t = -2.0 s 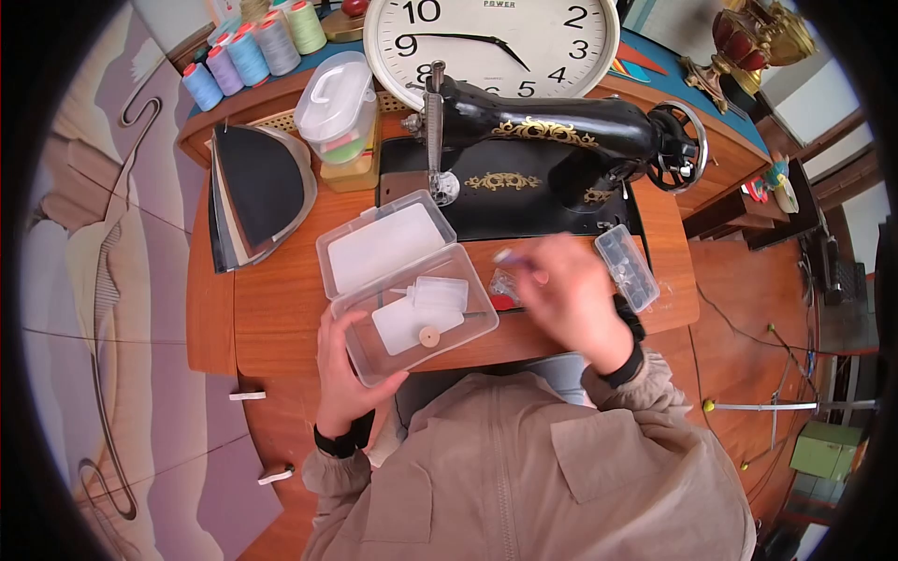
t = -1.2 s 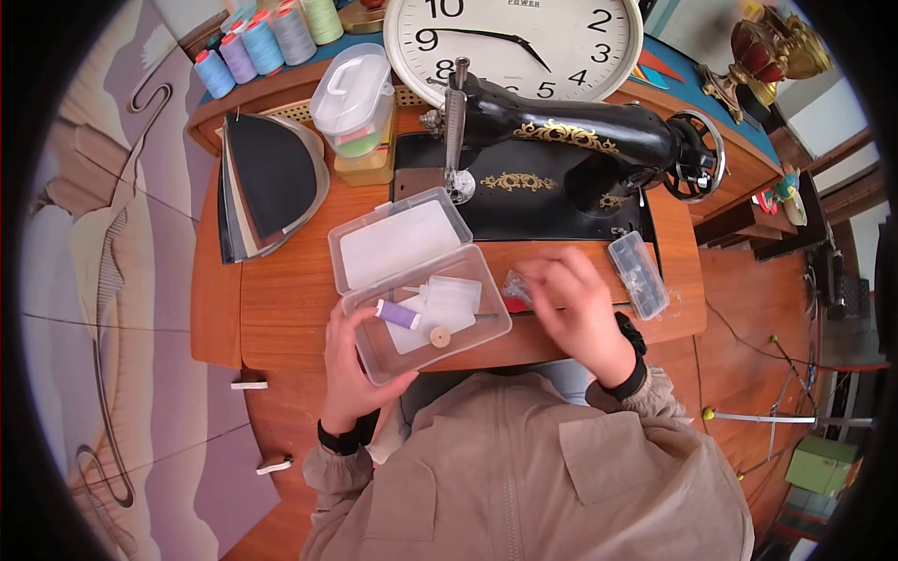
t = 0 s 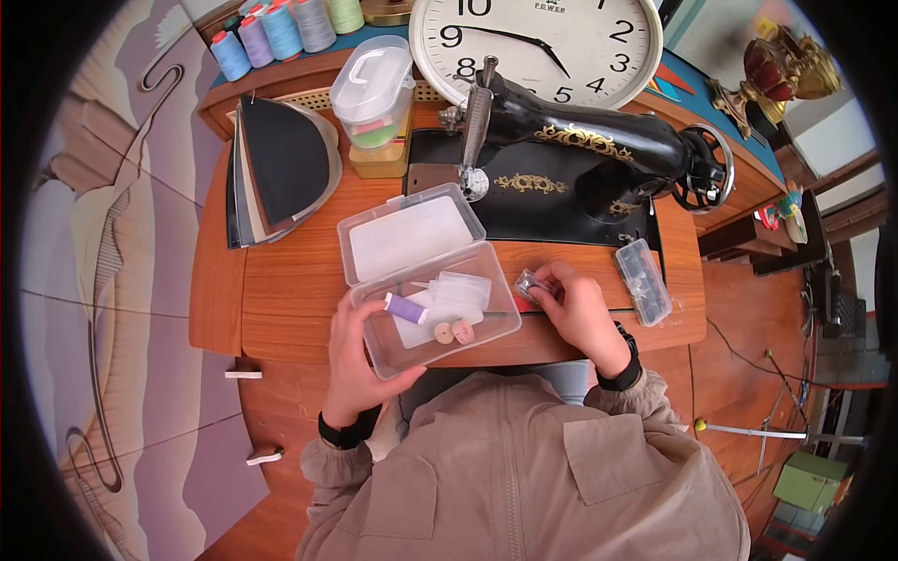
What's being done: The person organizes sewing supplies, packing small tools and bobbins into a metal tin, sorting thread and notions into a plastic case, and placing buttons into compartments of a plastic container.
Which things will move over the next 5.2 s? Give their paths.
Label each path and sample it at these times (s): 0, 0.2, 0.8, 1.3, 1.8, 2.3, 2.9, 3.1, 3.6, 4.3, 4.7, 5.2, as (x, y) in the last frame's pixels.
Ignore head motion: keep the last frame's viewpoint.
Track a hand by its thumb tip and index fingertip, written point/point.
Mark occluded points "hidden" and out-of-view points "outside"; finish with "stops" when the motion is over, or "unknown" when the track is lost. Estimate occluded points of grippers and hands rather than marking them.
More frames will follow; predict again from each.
large clear plastic case with hinged lid: (428, 282) (427, 281) (426, 282) (425, 281) (425, 281) (424, 280) (420, 278) (415, 276) (402, 275) (374, 271) (371, 263) (371, 263)
purple thread spool: (406, 309) (406, 309) (406, 309) (406, 309) (406, 309) (406, 309) (406, 309) (406, 309) (394, 328) (370, 311) stops
small clear bag of metal pins: (529, 285) (533, 254) (403, 339) (403, 339) (403, 339) (403, 339) (403, 339) (403, 339) hidden hidden hidden hidden
red needle threader: (522, 304) (522, 304) (523, 300) (525, 296) (446, 308) (431, 301) stops
small clear compartment box: (644, 282) (644, 282) (644, 282) (644, 282) (644, 282) (644, 282) (644, 282) (644, 282) (644, 282) (623, 279) (591, 291) (605, 297)
left hand: (417, 366)/(382, 304) (417, 365)/(383, 304) (418, 365)/(381, 300) (418, 364)/(381, 301) (419, 365)/(382, 300) (418, 366)/(381, 300) (417, 364)/(381, 300) (417, 365)/(383, 301) (417, 368)/(380, 300) (390, 348)/(338, 286) (399, 343)/(346, 305) (576, 327)/(590, 261)
right hand: (532, 293)/(539, 278) (542, 266)/(546, 257) (528, 299)/(528, 287) (521, 310)/(524, 301) (480, 325)/(462, 316) (474, 333)/(471, 325) (450, 328)/(448, 319) (435, 329)/(426, 313) (417, 349)/(426, 339) (618, 303)/(646, 267) (590, 323)/(613, 279) (634, 294)/(637, 276)

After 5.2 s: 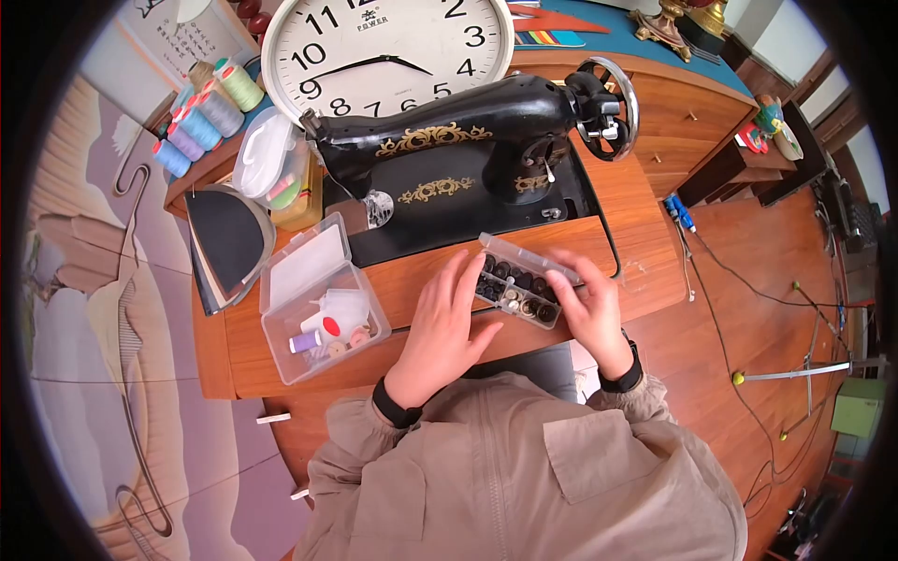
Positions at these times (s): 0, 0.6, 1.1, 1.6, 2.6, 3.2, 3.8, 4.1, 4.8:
large clear plastic case with hinged lid: (323, 299) (323, 299) (323, 299) (318, 297) (327, 309) (261, 294) (258, 307) stops
small clear compartment box: (522, 285) (524, 274) (518, 268) (518, 268) (515, 268) (516, 267) (483, 263) (481, 263) (475, 270)
left hand: (493, 323)/(478, 254) (426, 341)/(408, 303) (362, 351)/(355, 343) (338, 326)/(338, 297) (281, 341)/(271, 304) (236, 336)/(218, 295) (226, 332)/(211, 316) (260, 335)/(220, 313) (449, 317)/(434, 268)
right hand: (549, 274)/(553, 253) (575, 263)/(575, 234) (562, 267)/(561, 230) (554, 265)/(557, 235) (556, 267)/(557, 243) (556, 267)/(558, 244) (536, 278)/(521, 239) (523, 288)/(517, 267) (519, 297)/(524, 248)

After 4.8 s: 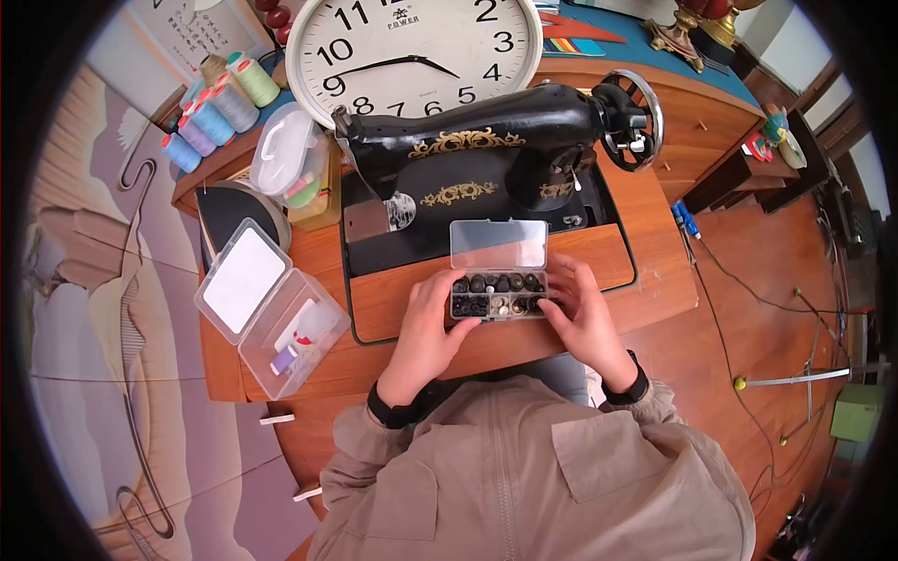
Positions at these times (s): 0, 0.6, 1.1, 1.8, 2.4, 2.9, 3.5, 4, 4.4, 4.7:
small clear compartment box: (500, 275) (497, 276) (465, 208) (455, 228) (488, 221) (529, 274) (440, 319) (396, 307) stops
large gold-rimmed button: hidden hidden hidden hidden hidden hidden (494, 232) (494, 232) (487, 226) (480, 216)
left hand: (473, 322)/(461, 272) (465, 319)/(459, 268) (472, 293)/(437, 230) (476, 292)/(442, 245) (476, 301)/(467, 253) (467, 286)/(461, 236) (396, 326)/(401, 321) (364, 322)/(361, 319) stops
right hand: (543, 302)/(549, 255) (543, 275)/(530, 274) (508, 217)/(496, 200) (510, 248)/(486, 219) (545, 243)/(533, 209) (588, 259)/(565, 245) (532, 293)/(526, 278) (502, 244)/(491, 219) (491, 239)/(488, 226) (486, 224)/(483, 214)

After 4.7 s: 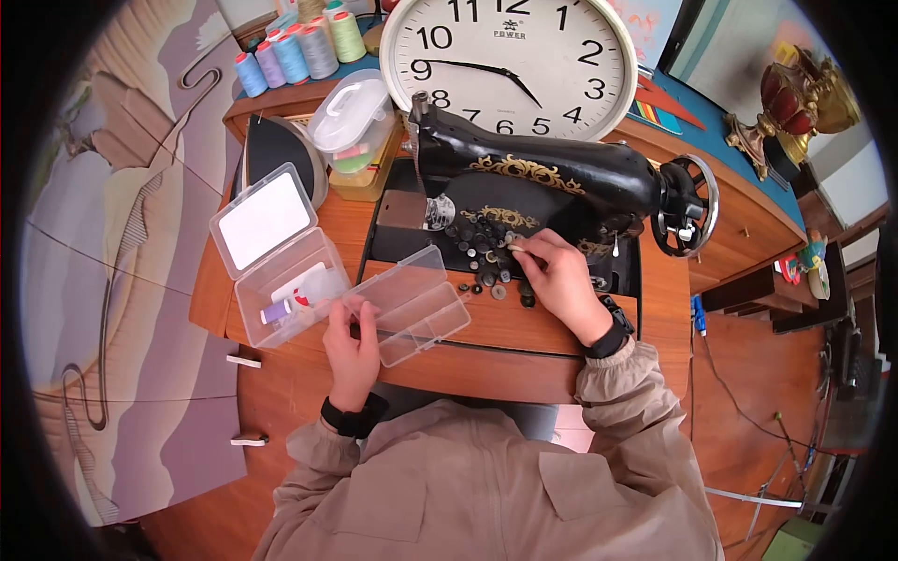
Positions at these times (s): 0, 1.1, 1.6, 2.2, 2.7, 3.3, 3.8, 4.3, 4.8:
large clear plastic case with hinged lid: (281, 255) (281, 255) (281, 255) (266, 282) (236, 307) stops
small clear compartment box: (407, 304) (434, 299) stops
large gold-rimmed button: (515, 247) (478, 292) (477, 296) (495, 266) (493, 267) (492, 269) (495, 268) stops
left hand: (366, 307)/(364, 307) (347, 264)/(354, 272) (284, 291)/(257, 277) (236, 333)/(222, 313) (231, 348)/(204, 329) (223, 341)/(200, 344) (346, 266)/(329, 234) (364, 180)/(360, 166) (383, 270)/(388, 267)
right hand: (518, 257)/(518, 247) (486, 297)/(488, 294) (484, 301)/(482, 294) (501, 271)/(503, 266) stops

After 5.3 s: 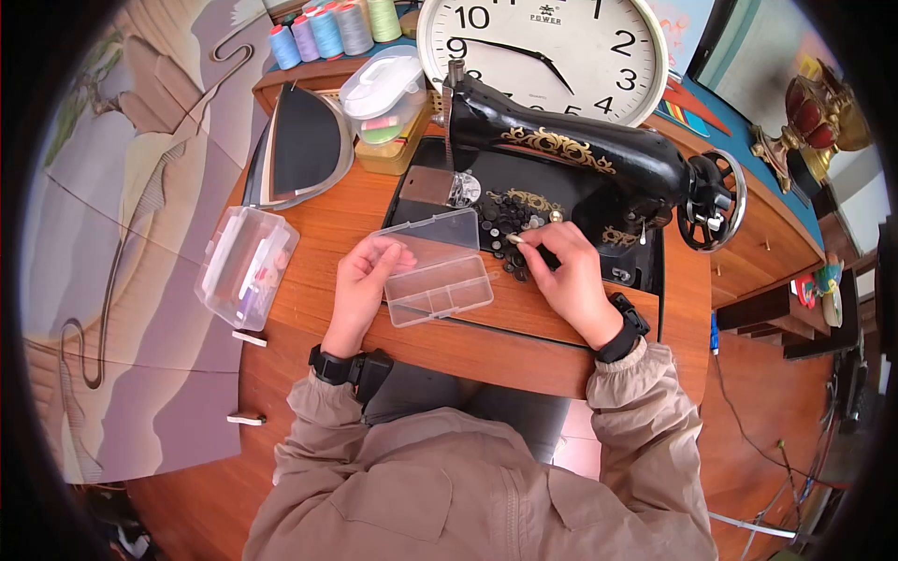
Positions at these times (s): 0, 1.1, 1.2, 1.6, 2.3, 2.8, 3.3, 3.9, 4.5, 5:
large gold-rimmed button: (515, 240) (483, 292) stops
shiny gold button: (556, 216) (556, 216) (556, 216) (556, 216) (548, 224) (523, 241) hidden hidden (467, 302) (467, 302)
right hand: (525, 249)/(528, 242) (557, 228)/(554, 218) (561, 229)/(559, 219) (522, 262)/(533, 265) (560, 238)/(549, 221) (524, 252)/(525, 239) (510, 270)/(505, 262) (559, 230)/(555, 223) (553, 245)/(564, 243) (541, 267)/(548, 261)

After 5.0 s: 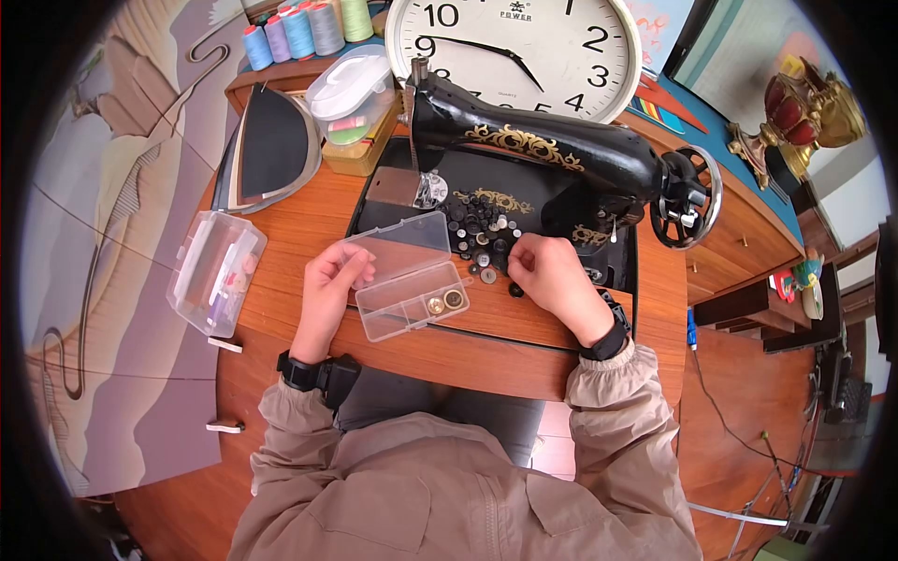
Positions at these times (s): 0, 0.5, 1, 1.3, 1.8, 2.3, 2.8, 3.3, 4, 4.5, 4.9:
small bronze button: hidden hidden hidden hidden hidden hidden (440, 265) (415, 310) stops
dark button with gold rim: (481, 238) (481, 238) (481, 238) (481, 238) (481, 238) (481, 238) (476, 239) (470, 239) (421, 295) (444, 272) (444, 272)
right hand: (509, 267)/(517, 261) (496, 250)/(499, 242) (549, 267)/(548, 261) (582, 279)/(577, 266) (502, 238)/(492, 223) (498, 238)/(497, 231) (448, 272)/(444, 262) (476, 248)/(471, 236) (428, 308)/(417, 291) (471, 250)/(462, 241) (465, 256)/(460, 248)

